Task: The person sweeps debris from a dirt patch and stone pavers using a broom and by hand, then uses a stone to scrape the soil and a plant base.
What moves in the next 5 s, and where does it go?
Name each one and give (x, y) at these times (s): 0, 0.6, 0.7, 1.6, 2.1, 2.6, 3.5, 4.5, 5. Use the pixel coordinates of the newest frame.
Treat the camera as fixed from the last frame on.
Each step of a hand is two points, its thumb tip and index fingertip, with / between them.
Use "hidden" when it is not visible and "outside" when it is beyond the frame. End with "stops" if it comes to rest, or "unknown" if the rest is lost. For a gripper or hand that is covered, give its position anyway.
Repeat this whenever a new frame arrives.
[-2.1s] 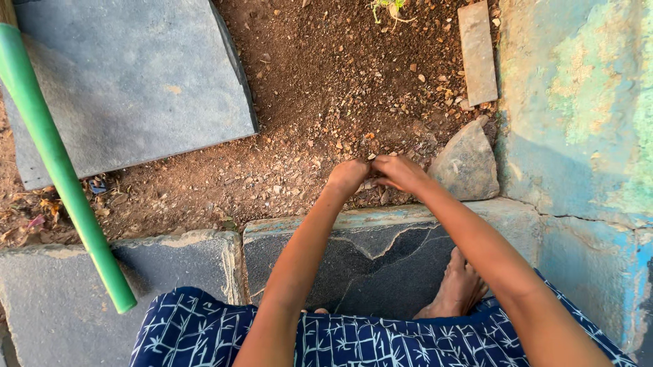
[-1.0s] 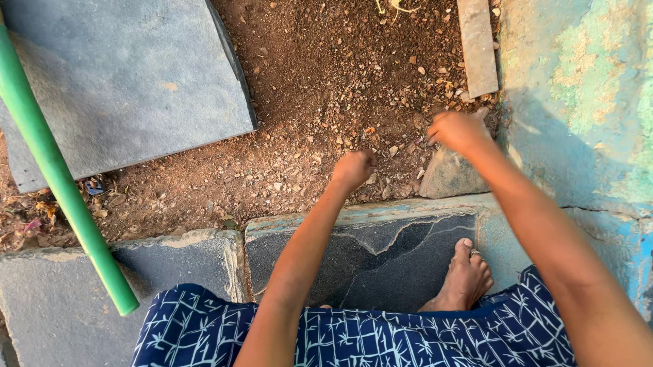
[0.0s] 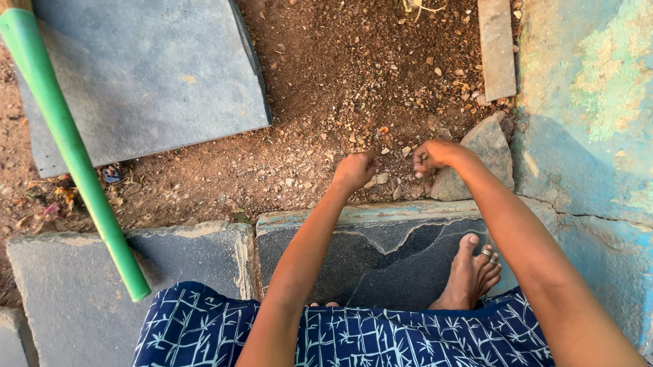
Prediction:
flat triangular stone: (484, 158) (484, 158) (484, 158) (484, 158) (484, 158) (484, 158) (484, 158) (487, 173) (529, 171)
left hand: (371, 168)/(373, 165) (365, 191)/(374, 186) (367, 198)/(379, 194) (352, 172)/(361, 167) (354, 204)/(370, 203) (348, 193)/(354, 192) (424, 124)/(427, 118) (451, 197)/(440, 167) (458, 197)/(461, 163)
right hand: (417, 173)/(417, 169) (402, 199)/(391, 192) (401, 199)/(391, 193) (428, 165)/(405, 165) (404, 167)/(387, 161) (408, 155)/(408, 150) (505, 119)/(512, 108) (478, 138)/(493, 130) (516, 147)/(518, 154)

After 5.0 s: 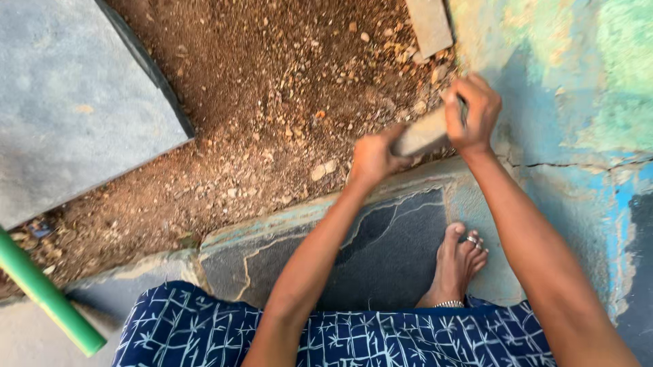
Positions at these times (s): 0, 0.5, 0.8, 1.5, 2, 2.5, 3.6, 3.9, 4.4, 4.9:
flat triangular stone: (428, 133) (309, 151) (310, 150) (310, 150) (314, 152) (313, 149) (314, 146) (375, 134) (437, 73) (434, 68)
left hand: (410, 161)/(406, 123) (302, 167)/(292, 139) (297, 170)/(282, 144) (293, 173)/(279, 149) (296, 175)/(281, 151) (294, 175)/(279, 149) (304, 171)/(290, 145) (365, 141)/(344, 117) (401, 127)/(415, 89) (399, 115)/(408, 98)
right hand: (449, 96)/(455, 103) (322, 111)/(324, 115) (357, 163)/(365, 152) (424, 156)/(416, 154) (425, 156)/(424, 154) (404, 148)/(398, 130) (328, 154)/(325, 113) (381, 115)/(391, 89) (412, 80)/(446, 42) (407, 80)/(450, 37)

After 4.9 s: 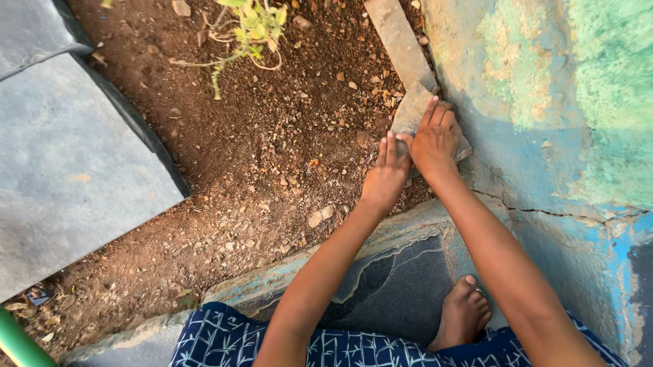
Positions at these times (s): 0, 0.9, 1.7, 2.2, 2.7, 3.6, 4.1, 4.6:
grass broom with green handle: (18, 345) (18, 345) (18, 345) outside outside (13, 160) outside (108, 241)
flat triangular stone: (425, 127) (411, 165) stops
left hand: (395, 172)/(403, 155) (293, 225)/(296, 208) (32, 336)/outside (50, 326)/(9, 326) (62, 276)/(4, 271) (53, 214)/(1, 190) outside (89, 296)/(70, 271)
right hand: (401, 137)/(439, 98) (361, 139)/(365, 134) (225, 187)/(197, 182) (216, 180)/(213, 155) (248, 149)/(245, 130) (301, 122)/(267, 108) (303, 116)/(270, 102) (330, 101)/(301, 88)

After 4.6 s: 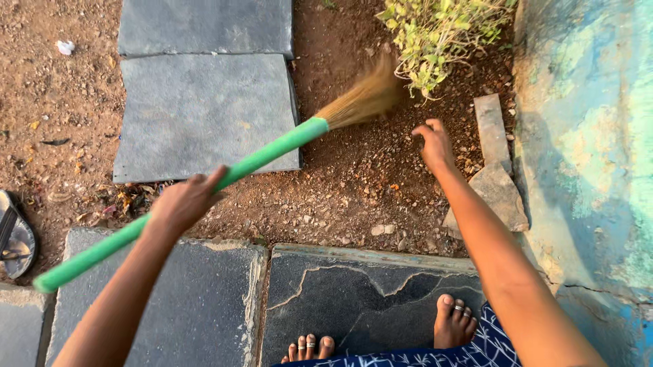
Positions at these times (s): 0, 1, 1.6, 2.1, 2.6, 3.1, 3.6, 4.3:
grass broom with green handle: (255, 161) (290, 190) (330, 206) (358, 214) (359, 188) (394, 181) (411, 168) (389, 167)
left hand: (224, 189)/(221, 168) (262, 230)/(258, 206) (306, 240)/(302, 219) (327, 247)/(324, 224) (347, 220)/(342, 201) (383, 210)/(379, 186) (390, 201)/(385, 175) (375, 206)/(370, 179)
right hand: (432, 149)/(415, 133) (483, 166)/(480, 148) (495, 185)/(491, 163) (498, 203)/(495, 181) (504, 205)/(499, 182) (510, 208)/(510, 182) (507, 204)/(513, 180) (503, 197)/(510, 176)

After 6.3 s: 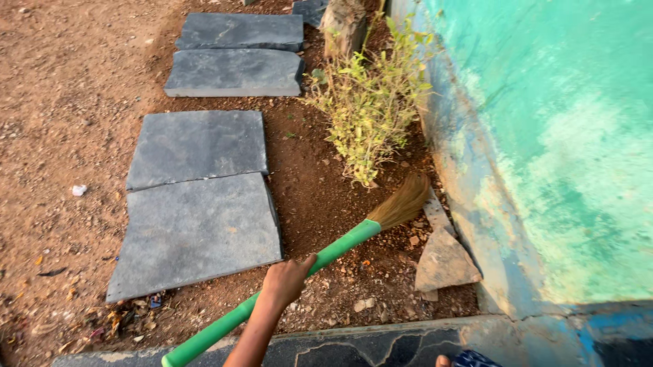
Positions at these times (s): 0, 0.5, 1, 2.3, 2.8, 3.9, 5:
grass broom with green handle: (321, 259) (327, 257) (313, 252) (266, 286) (278, 274) (166, 270) (306, 250)
left hand: (297, 273)/(313, 256) (297, 276)/(314, 256) (294, 276)/(304, 250) (237, 304)/(257, 284) (239, 293)/(258, 276) (177, 276)/(165, 262) (293, 272)/(292, 248)

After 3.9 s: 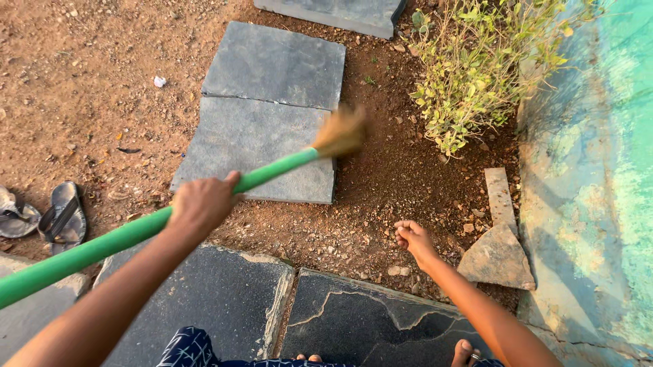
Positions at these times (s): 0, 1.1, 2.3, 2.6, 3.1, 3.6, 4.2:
grass broom with green handle: (235, 186) (372, 209) (379, 223) (381, 211) (395, 185) (251, 207) (261, 144)
left hand: (245, 195)/(234, 177) (354, 227)/(357, 202) (361, 238)/(365, 217) (357, 242)/(357, 217) (378, 193)/(403, 181) (167, 220)/(219, 207) (276, 161)/(302, 135)
right hand: (400, 229)/(395, 228) (460, 271)/(449, 262) (498, 233)/(487, 220) (488, 229)/(474, 220) (482, 226)/(472, 218) (478, 228)/(465, 221) (449, 209)/(435, 203)

